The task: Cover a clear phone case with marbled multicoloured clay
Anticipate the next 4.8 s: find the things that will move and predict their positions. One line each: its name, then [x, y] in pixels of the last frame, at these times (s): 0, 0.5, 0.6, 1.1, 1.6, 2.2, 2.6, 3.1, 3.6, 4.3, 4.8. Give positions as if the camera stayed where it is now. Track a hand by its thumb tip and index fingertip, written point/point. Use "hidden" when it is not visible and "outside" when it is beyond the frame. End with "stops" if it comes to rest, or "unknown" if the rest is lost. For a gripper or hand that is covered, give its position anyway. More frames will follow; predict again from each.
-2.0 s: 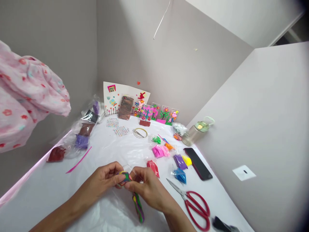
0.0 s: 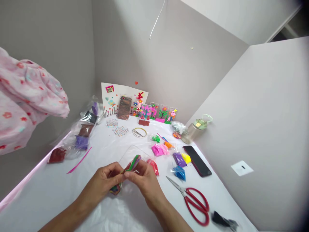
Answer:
clear phone case with marbled multicoloured clay: [126, 171] [129, 177] [129, 176] [128, 172] [124, 172] [125, 164] [123, 163] [116, 157] [120, 160] [118, 159] [116, 154]
left hand: [129, 173]/[120, 179] [131, 180]/[123, 187] [129, 180]/[124, 183] [129, 180]/[122, 184] [124, 167]/[123, 173] [127, 175]/[128, 175] [127, 173]/[128, 173] [126, 171]/[125, 172] [127, 175]/[129, 173] [125, 168]/[126, 174] [127, 173]/[128, 173]
right hand: [125, 173]/[127, 169] [128, 169]/[129, 173] [130, 167]/[130, 172] [125, 172]/[129, 174] [121, 178]/[127, 179] [125, 173]/[129, 174] [128, 167]/[130, 175] [124, 171]/[127, 174] [124, 169]/[129, 174] [129, 165]/[129, 174] [127, 167]/[128, 172]

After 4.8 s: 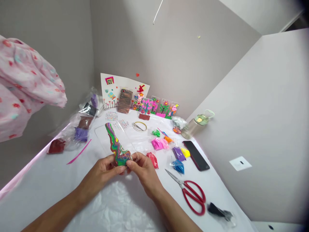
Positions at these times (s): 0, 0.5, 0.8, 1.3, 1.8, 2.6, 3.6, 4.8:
clear phone case with marbled multicoloured clay: [116, 147] [118, 147] [116, 147] [121, 145] [125, 149] [125, 156] [130, 174] [127, 189]
left hand: [127, 165]/[128, 165] [128, 165]/[130, 162] [126, 161]/[128, 162] [127, 164]/[130, 163] [128, 164]/[130, 163] [127, 165]/[129, 167] [128, 169]/[125, 174] [125, 160]/[123, 162]
right hand: [128, 160]/[129, 165] [129, 157]/[130, 165] [128, 158]/[129, 166] [130, 156]/[131, 164] [127, 159]/[130, 163] [126, 160]/[129, 164] [125, 166]/[127, 164] [119, 173]/[125, 169]

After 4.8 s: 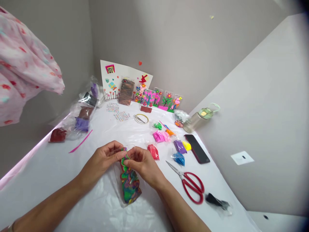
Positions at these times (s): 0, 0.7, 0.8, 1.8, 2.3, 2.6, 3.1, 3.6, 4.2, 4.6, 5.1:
clear phone case with marbled multicoloured clay: [128, 178] [132, 182] [134, 183] [136, 178] [137, 177] [136, 177] [112, 171] [108, 177] [111, 174] [110, 175] [104, 181]
left hand: [127, 150]/[125, 152] [129, 154]/[126, 158] [129, 156]/[126, 159] [130, 163]/[128, 158] [129, 160]/[129, 162] [129, 157]/[127, 163] [124, 153]/[125, 149] [125, 159]/[128, 154] [124, 157]/[125, 156] [125, 164]/[123, 164] [126, 160]/[123, 165]
right hand: [120, 163]/[126, 159] [125, 154]/[127, 159] [124, 154]/[129, 160] [126, 154]/[130, 157] [129, 153]/[131, 159] [128, 153]/[131, 160] [126, 168]/[130, 155] [123, 163]/[124, 164] [128, 156]/[128, 162] [129, 151]/[128, 165] [128, 154]/[126, 169]

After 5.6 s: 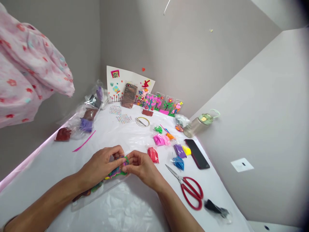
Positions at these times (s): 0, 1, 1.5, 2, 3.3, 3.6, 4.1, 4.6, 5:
clear phone case with marbled multicoloured clay: [104, 181] [102, 182] [106, 174] [108, 171] [105, 174] [108, 172] [105, 174] [111, 184] [110, 183]
left hand: [125, 158]/[123, 162] [123, 164]/[122, 165] [121, 165]/[121, 163] [123, 159]/[122, 159] [123, 155]/[121, 160] [126, 157]/[124, 159] [123, 151]/[125, 157] [131, 156]/[126, 158] [125, 151]/[125, 159]
right hand: [119, 170]/[123, 164] [119, 169]/[128, 159] [123, 164]/[132, 156] [124, 162]/[132, 155] [119, 166]/[128, 158] [118, 165]/[127, 159] [122, 161]/[128, 156] [124, 160]/[130, 154] [125, 159]/[131, 154]

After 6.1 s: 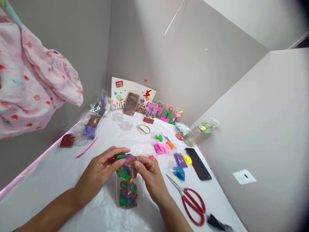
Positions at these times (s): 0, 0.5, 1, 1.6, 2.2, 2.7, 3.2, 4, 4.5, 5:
clear phone case with marbled multicoloured clay: [127, 180] [131, 188] [138, 188] [140, 189] [138, 185] [136, 186] [138, 194] [127, 185] [132, 188] [131, 189]
left hand: [125, 158]/[130, 153] [125, 163]/[132, 159] [130, 168]/[129, 170] [131, 179]/[126, 177] [131, 175]/[126, 174] [132, 177]/[127, 179] unknown
right hand: [135, 161]/[128, 167] [134, 161]/[129, 171] [129, 170]/[133, 169] [131, 164]/[132, 172] [130, 172]/[135, 173] [129, 168]/[135, 173] [129, 165]/[132, 172] [133, 159]/[129, 167] [127, 164]/[132, 160] [134, 157]/[132, 163]

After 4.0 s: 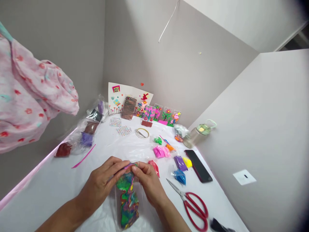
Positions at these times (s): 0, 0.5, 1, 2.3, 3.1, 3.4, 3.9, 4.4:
clear phone case with marbled multicoloured clay: [127, 195] [132, 198] [131, 199] [128, 198] [127, 198] [126, 201] [124, 203] [124, 204]
left hand: [124, 171]/[131, 164] [129, 172]/[128, 170] [130, 173]/[127, 172] [129, 174]/[128, 172] [126, 174]/[127, 172] [126, 174]/[131, 172] [126, 175]/[129, 176] [127, 174]/[127, 175]
right hand: [132, 167]/[129, 175] [126, 173]/[131, 168] [133, 165]/[131, 171] [134, 171]/[135, 165] [134, 172]/[136, 168] [131, 176]/[131, 175] stops

